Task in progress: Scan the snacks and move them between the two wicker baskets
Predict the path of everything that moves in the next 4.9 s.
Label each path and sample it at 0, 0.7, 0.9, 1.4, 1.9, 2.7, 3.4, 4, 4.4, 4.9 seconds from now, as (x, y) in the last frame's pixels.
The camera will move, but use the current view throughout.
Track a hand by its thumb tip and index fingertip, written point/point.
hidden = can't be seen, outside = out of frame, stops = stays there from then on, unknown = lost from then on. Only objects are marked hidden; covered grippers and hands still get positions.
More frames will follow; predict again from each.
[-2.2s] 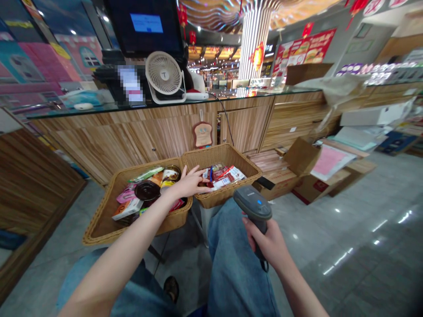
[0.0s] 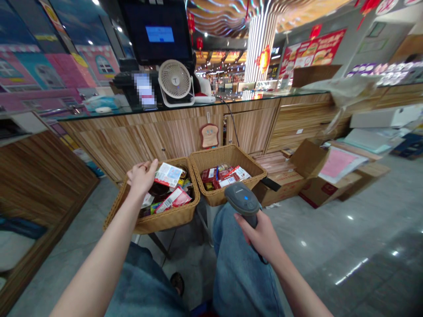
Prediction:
gray barcode scanner: (243, 202) (243, 204) (245, 204) (243, 203) (239, 200) (230, 198) (236, 196) (249, 198) (257, 198) (256, 197)
small white packet with red edge: (169, 174) (178, 172) (178, 172) (178, 172) hidden hidden hidden hidden hidden hidden
red snack packet with blue edge: (211, 174) (211, 174) (211, 174) (212, 167) (216, 167) (214, 167) (183, 161) (178, 172) stops
left hand: (158, 160)/(155, 164) (211, 185)/(214, 166) (212, 184)/(214, 169) (207, 176)/(213, 160) (215, 177)/(210, 155) (214, 174)/(209, 153) (188, 171)/(171, 148) (208, 173)/(207, 157) (228, 184)/(219, 182) (228, 181)/(220, 175)
right hand: (234, 214)/(236, 218) (236, 212)/(233, 216) (238, 212)/(235, 215) (236, 211)/(234, 214) (232, 213)/(234, 213) (226, 210)/(226, 206) (230, 210)/(232, 209) (238, 207)/(240, 210) (246, 205)/(246, 210) (246, 206)/(245, 207)

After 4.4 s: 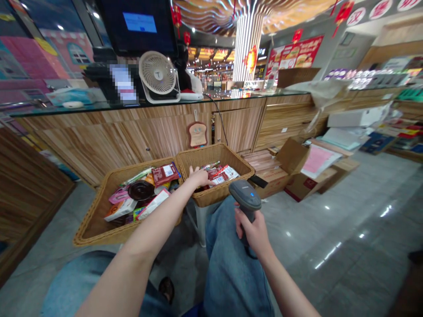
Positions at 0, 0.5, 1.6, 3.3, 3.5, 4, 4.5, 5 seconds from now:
gray barcode scanner: (245, 198) (244, 198) (228, 201) (232, 204) (234, 204) (241, 205) (245, 205) (234, 204)
dark red snack pack: (213, 176) (216, 179) (196, 172) (121, 191) (119, 197) (119, 190) stops
large white packet with red edge: (225, 174) (225, 174) (225, 174) (225, 174) (225, 174) (225, 174) (223, 174) (200, 165)
left hand: (217, 185)/(208, 183) (217, 181)/(209, 176) (191, 173)/(179, 169) (124, 179)/(107, 170) (126, 175)/(116, 168) (214, 178)/(209, 162) (221, 173)/(215, 173) (196, 161)/(192, 163)
right hand: (234, 206)/(234, 211) (234, 207)/(233, 208) (220, 215)/(222, 216) (222, 217)/(230, 227) (223, 217)/(230, 226) (230, 214)/(235, 230) (233, 213)/(236, 226) (223, 216)/(226, 220)

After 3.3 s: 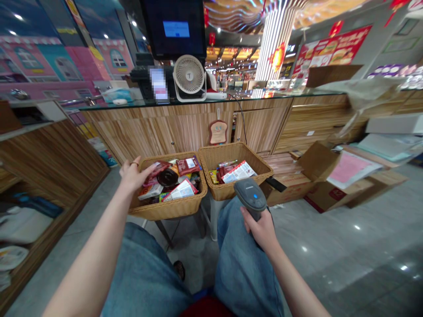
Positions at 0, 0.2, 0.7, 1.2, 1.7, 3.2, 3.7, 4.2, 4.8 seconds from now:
gray barcode scanner: (251, 197) (252, 197) (259, 199) (263, 199) (252, 197) (231, 202) (232, 203) (241, 205) (241, 204)
large white packet with red edge: (239, 173) (239, 173) (239, 173) (244, 168) (226, 157) (203, 157) (170, 192) stops
left hand: (156, 166)/(143, 156) (157, 162)/(149, 155) (232, 173)/(228, 159) (238, 170)/(232, 170) (218, 155)/(213, 157) (196, 157)/(193, 156) (182, 158)/(174, 151) (230, 183)/(232, 164) (227, 177)/(231, 159)
right hand: (240, 207)/(246, 218) (241, 207)/(246, 218) (248, 206)/(251, 222) (251, 205)/(253, 219) (241, 207)/(243, 211) (229, 215)/(226, 207) (230, 217)/(227, 208) (238, 217)/(236, 212) (238, 217)/(235, 211)

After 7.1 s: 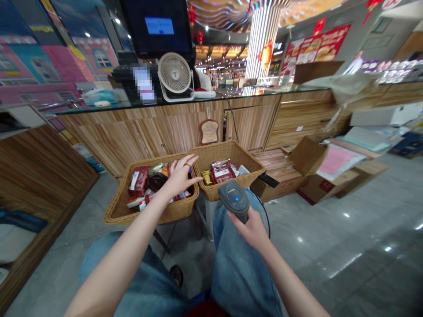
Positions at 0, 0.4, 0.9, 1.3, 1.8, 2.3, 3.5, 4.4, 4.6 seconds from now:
gray barcode scanner: (235, 199) (239, 204) (247, 199) (245, 197) (239, 197) (234, 202) (241, 202) (249, 171) (250, 171)
dark red snack pack: (222, 172) (222, 172) (227, 172) (225, 166) (212, 166) (208, 167) hidden hidden hidden
left hand: (200, 177)/(199, 156) (219, 185)/(220, 167) (219, 187)/(222, 171) (219, 176)/(220, 159) (205, 179)/(199, 157) (204, 180)/(199, 158) (192, 174)/(188, 156) (220, 183)/(224, 165) (220, 185)/(223, 168)
right hand: (229, 212)/(229, 211) (234, 216)/(233, 215) (237, 207)/(241, 218) (236, 206)/(239, 215) (230, 209)/(234, 213) (229, 215)/(229, 214) (234, 215)/(237, 220) (240, 178)/(247, 188) (238, 176)/(244, 188)

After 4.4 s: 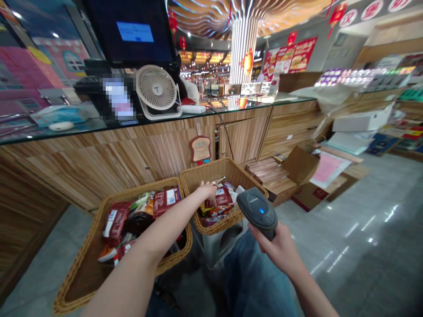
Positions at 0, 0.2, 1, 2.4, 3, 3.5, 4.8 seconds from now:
gray barcode scanner: (258, 212) (258, 211) (240, 215) (249, 216) (260, 213) (257, 213) (244, 220)
dark red snack pack: (222, 196) (223, 196) (212, 181) (160, 199) (152, 207) stops
thin yellowish snack stick: (217, 181) (217, 181) (217, 181) (217, 181) (217, 181) (218, 183) (195, 197)
left hand: (218, 210)/(221, 185) (218, 212)/(220, 188) (207, 195)/(206, 169) (174, 201)/(167, 179) (215, 191)/(213, 182) (217, 187)/(212, 183) (191, 204)/(190, 193)
right hand: (248, 225)/(257, 234) (246, 222)/(254, 234) (231, 229)/(239, 236) (240, 230)/(248, 236) (253, 225)/(257, 230) (250, 224)/(255, 231) (235, 235)/(244, 241)

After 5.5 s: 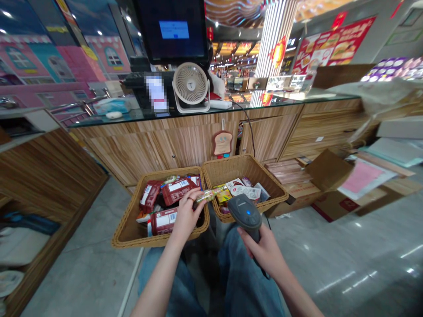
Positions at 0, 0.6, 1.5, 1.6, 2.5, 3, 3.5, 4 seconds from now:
gray barcode scanner: (245, 216) (234, 224) (232, 230) (234, 228) (264, 217) (284, 215) (283, 214) (261, 216)
thin yellowish snack stick: (209, 194) (211, 194) (202, 198) (200, 201) (196, 196) (196, 194) (196, 194) hidden
flat white printed pouch: (247, 192) (247, 192) (247, 192) (247, 192) (247, 192) (247, 192) (250, 189) (223, 184)
left hand: (203, 200)/(203, 194) (203, 204)/(203, 193) (197, 207)/(197, 194) (188, 211)/(190, 203) (197, 198)/(192, 182) (238, 198)/(245, 180) (239, 198)/(246, 185) (215, 196)/(213, 176)
right hand: (237, 228)/(244, 232) (227, 239)/(230, 240) (225, 243)/(229, 245) (227, 242)/(232, 245) (255, 227)/(263, 244) (274, 221)/(277, 236) (273, 222)/(278, 241) (252, 226)/(260, 243)

